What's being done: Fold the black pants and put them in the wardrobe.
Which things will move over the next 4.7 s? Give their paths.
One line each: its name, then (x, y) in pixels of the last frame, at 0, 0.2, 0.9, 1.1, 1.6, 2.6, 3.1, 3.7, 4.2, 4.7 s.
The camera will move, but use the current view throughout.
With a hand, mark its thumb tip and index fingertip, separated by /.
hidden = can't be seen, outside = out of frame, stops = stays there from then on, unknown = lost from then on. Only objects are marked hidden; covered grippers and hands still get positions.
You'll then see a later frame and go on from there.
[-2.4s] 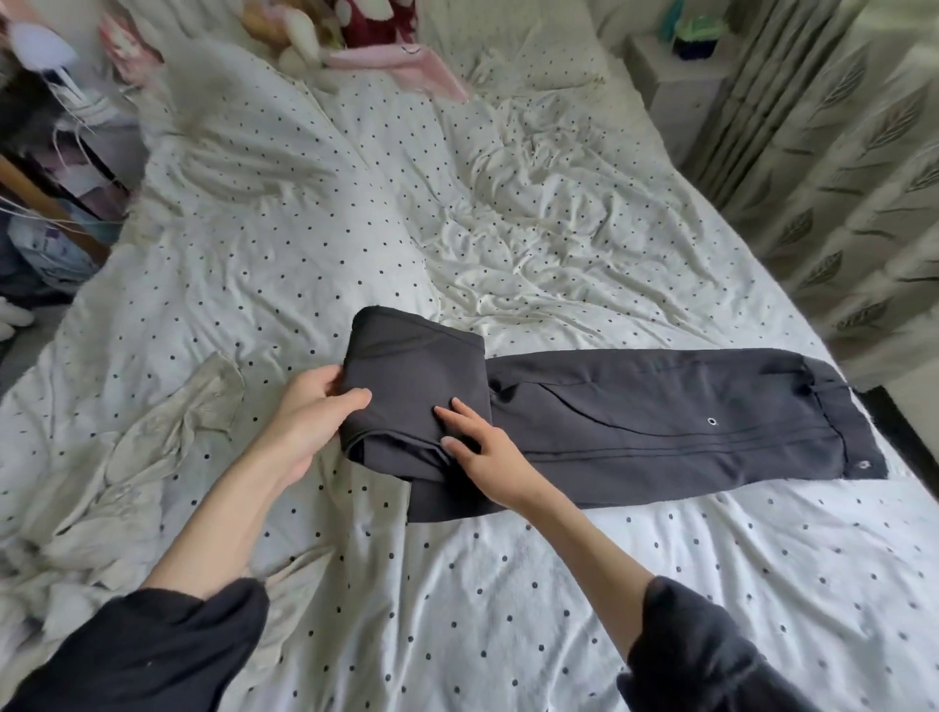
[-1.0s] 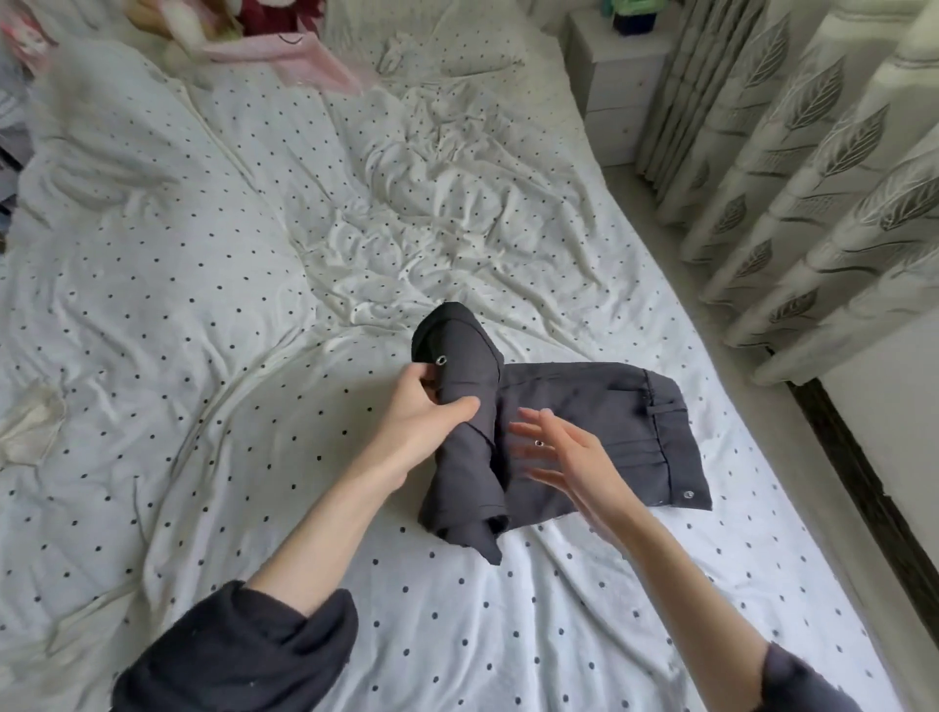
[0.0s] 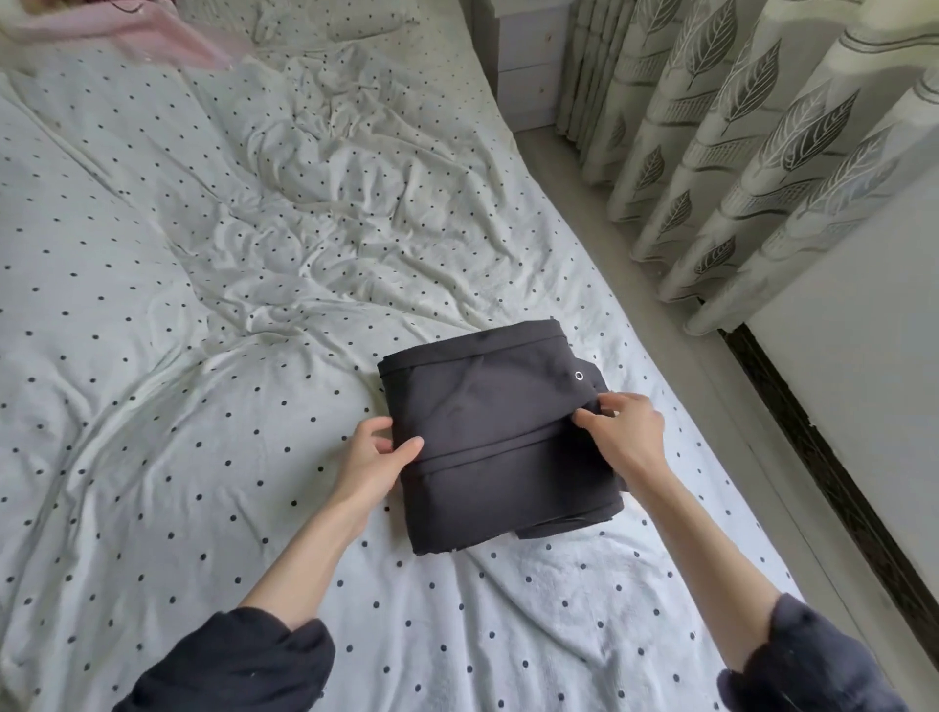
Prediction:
black pants: (499, 437) (498, 439) (493, 454) (499, 479) outside hidden hidden hidden hidden hidden
left hand: (418, 436)/(395, 418) (429, 440)/(421, 435) (413, 447)/(412, 434) (408, 467)/(410, 449) outside unknown
right hand: (576, 411)/(579, 422) (573, 411)/(598, 404) (584, 442)/(589, 441) (610, 484)/(616, 485) unknown

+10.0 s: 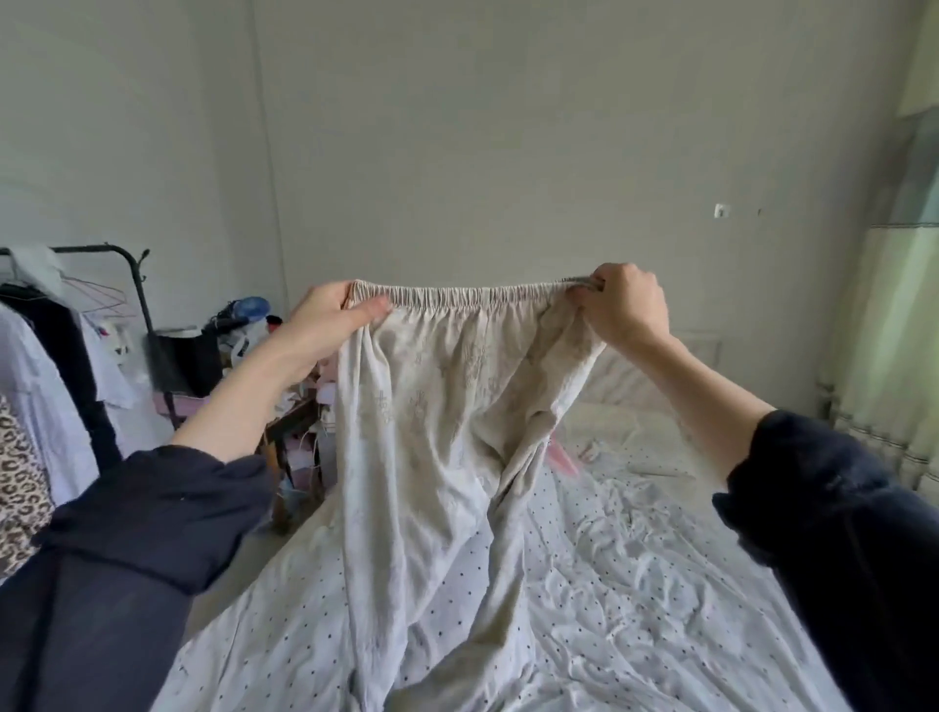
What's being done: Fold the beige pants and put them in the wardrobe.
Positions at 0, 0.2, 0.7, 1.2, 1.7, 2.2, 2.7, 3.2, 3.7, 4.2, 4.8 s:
beige pants: (448, 448) (454, 355) (504, 383) (480, 405) (477, 343) (520, 638) outside outside outside outside outside
left hand: (391, 297)/(389, 284) (379, 167)/(378, 153) (400, 165)/(393, 167) (420, 283)/(412, 283) (407, 246)/(402, 242) (398, 590)/(387, 587) outside outside outside outside outside/(513, 703)
right hand: (585, 285)/(587, 299) (612, 179)/(604, 185) (625, 169)/(634, 171) (576, 293)/(569, 295) (587, 234)/(595, 219) (616, 552)/(614, 553) outside outside outside outside (618, 695)/(617, 704)

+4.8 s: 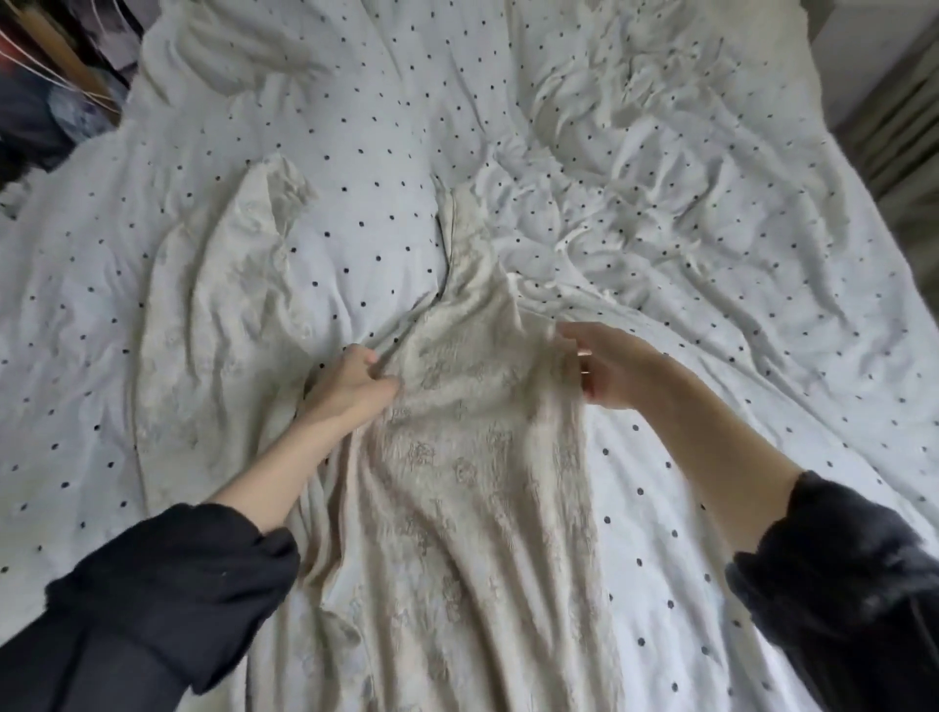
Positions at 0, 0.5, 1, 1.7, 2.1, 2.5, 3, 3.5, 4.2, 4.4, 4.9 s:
beige pants: (411, 462) (455, 413) (485, 358) (420, 431) (242, 394) (220, 372) (258, 437) (381, 493) (424, 550) (478, 544) (488, 503)
left hand: (394, 379)/(386, 361) (443, 270)/(447, 255) (447, 185)/(463, 137) (238, 225)/(210, 182) (155, 213)/(182, 248) (160, 225)/(177, 216) (155, 307)/(155, 322) (205, 547)/(206, 561) (417, 493)/(410, 437) (529, 468)/(515, 411) (575, 538)/(564, 462)
right hand: (549, 339)/(546, 350) (553, 238)/(553, 240) (598, 146)/(602, 129) (407, 267)/(405, 261) (254, 144)/(268, 196) (224, 129)/(195, 112) (253, 248)/(265, 207) (244, 591)/(228, 573) outside outside outside

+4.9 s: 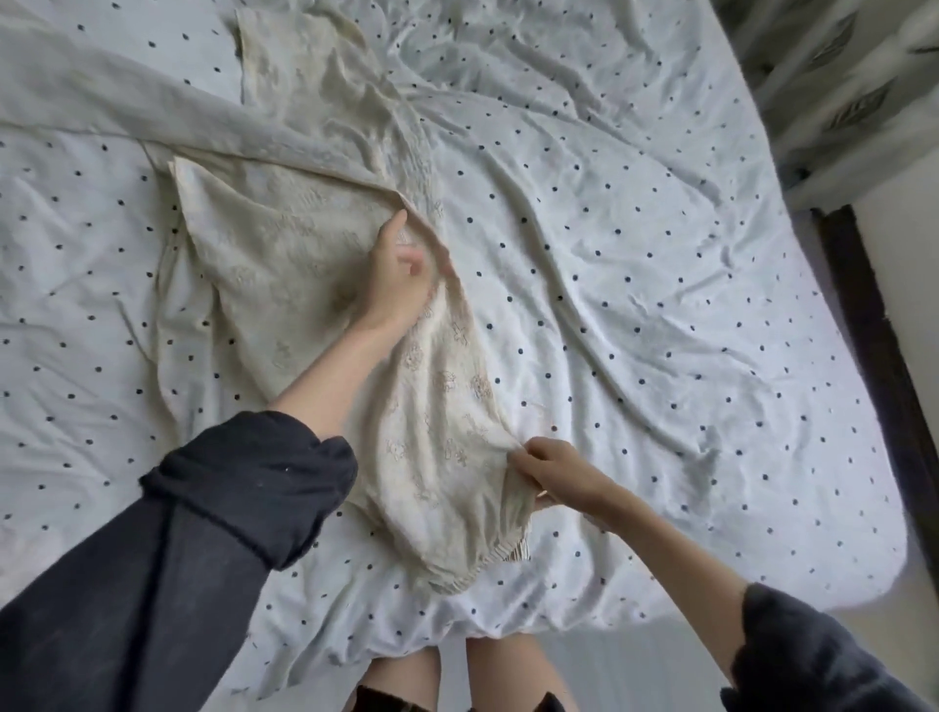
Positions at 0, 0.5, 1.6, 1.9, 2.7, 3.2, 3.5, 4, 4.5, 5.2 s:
beige pants: (367, 286) (358, 290) (319, 247) (302, 221) (343, 229) (361, 253) (368, 288) (381, 325) (387, 344) (434, 589)
left hand: (420, 265)/(400, 213) (426, 315)/(428, 271) (135, 110)/(147, 120) (70, 28)/(67, 31) (305, 89)/(316, 75) (309, 141)/(319, 126) (318, 245)/(309, 206) (380, 447)/(346, 388) (409, 537)/(416, 534) outside
right hand: (506, 449)/(512, 470) (508, 488)/(518, 513) (302, 147)/(269, 97) (245, 148)/(237, 91) (363, 104)/(378, 129) (413, 129)/(418, 152) (431, 232)/(451, 254) (484, 489)/(516, 494) (510, 529)/(520, 549) outside

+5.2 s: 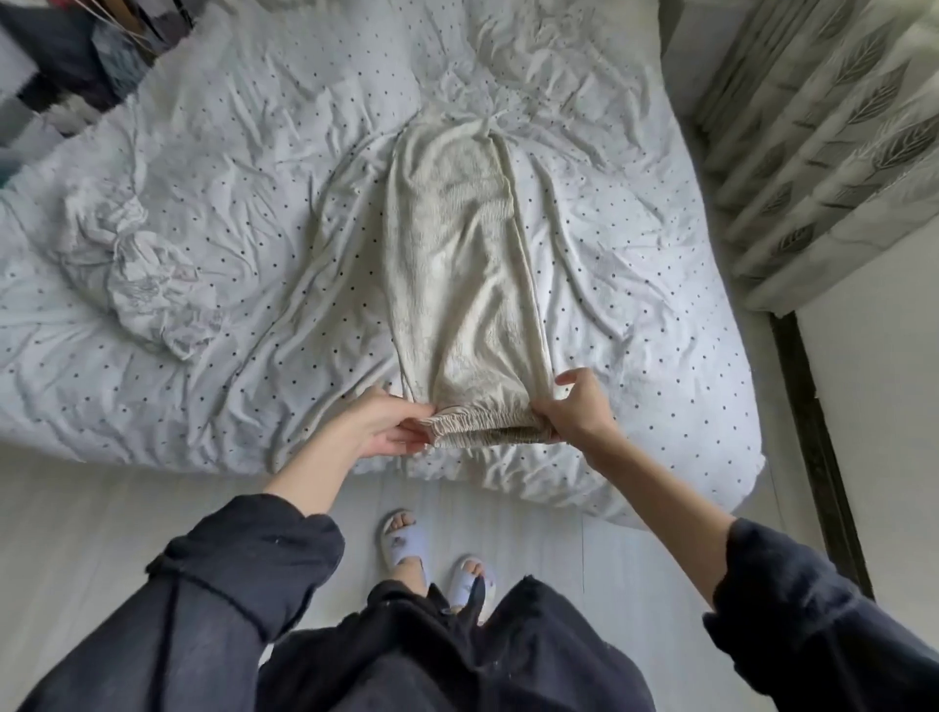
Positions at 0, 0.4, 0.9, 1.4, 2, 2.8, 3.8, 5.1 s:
beige pants: (462, 279) (453, 260) (449, 230) (452, 231) (472, 223) (456, 204) (477, 211) (483, 215)
left hand: (436, 420)/(432, 420) (428, 380)/(422, 372) (409, 301)/(399, 307) (426, 330)/(407, 344) (443, 322)/(434, 337) (423, 260)/(393, 285) (431, 250)/(427, 267) (439, 235)/(434, 256)
right hand: (533, 397)/(554, 380) (527, 367)/(527, 362) (515, 296)/(533, 297) (512, 328)/(523, 328) (552, 315)/(558, 314) (511, 231)/(517, 253) (549, 264)/(557, 273) (540, 257)/(552, 260)

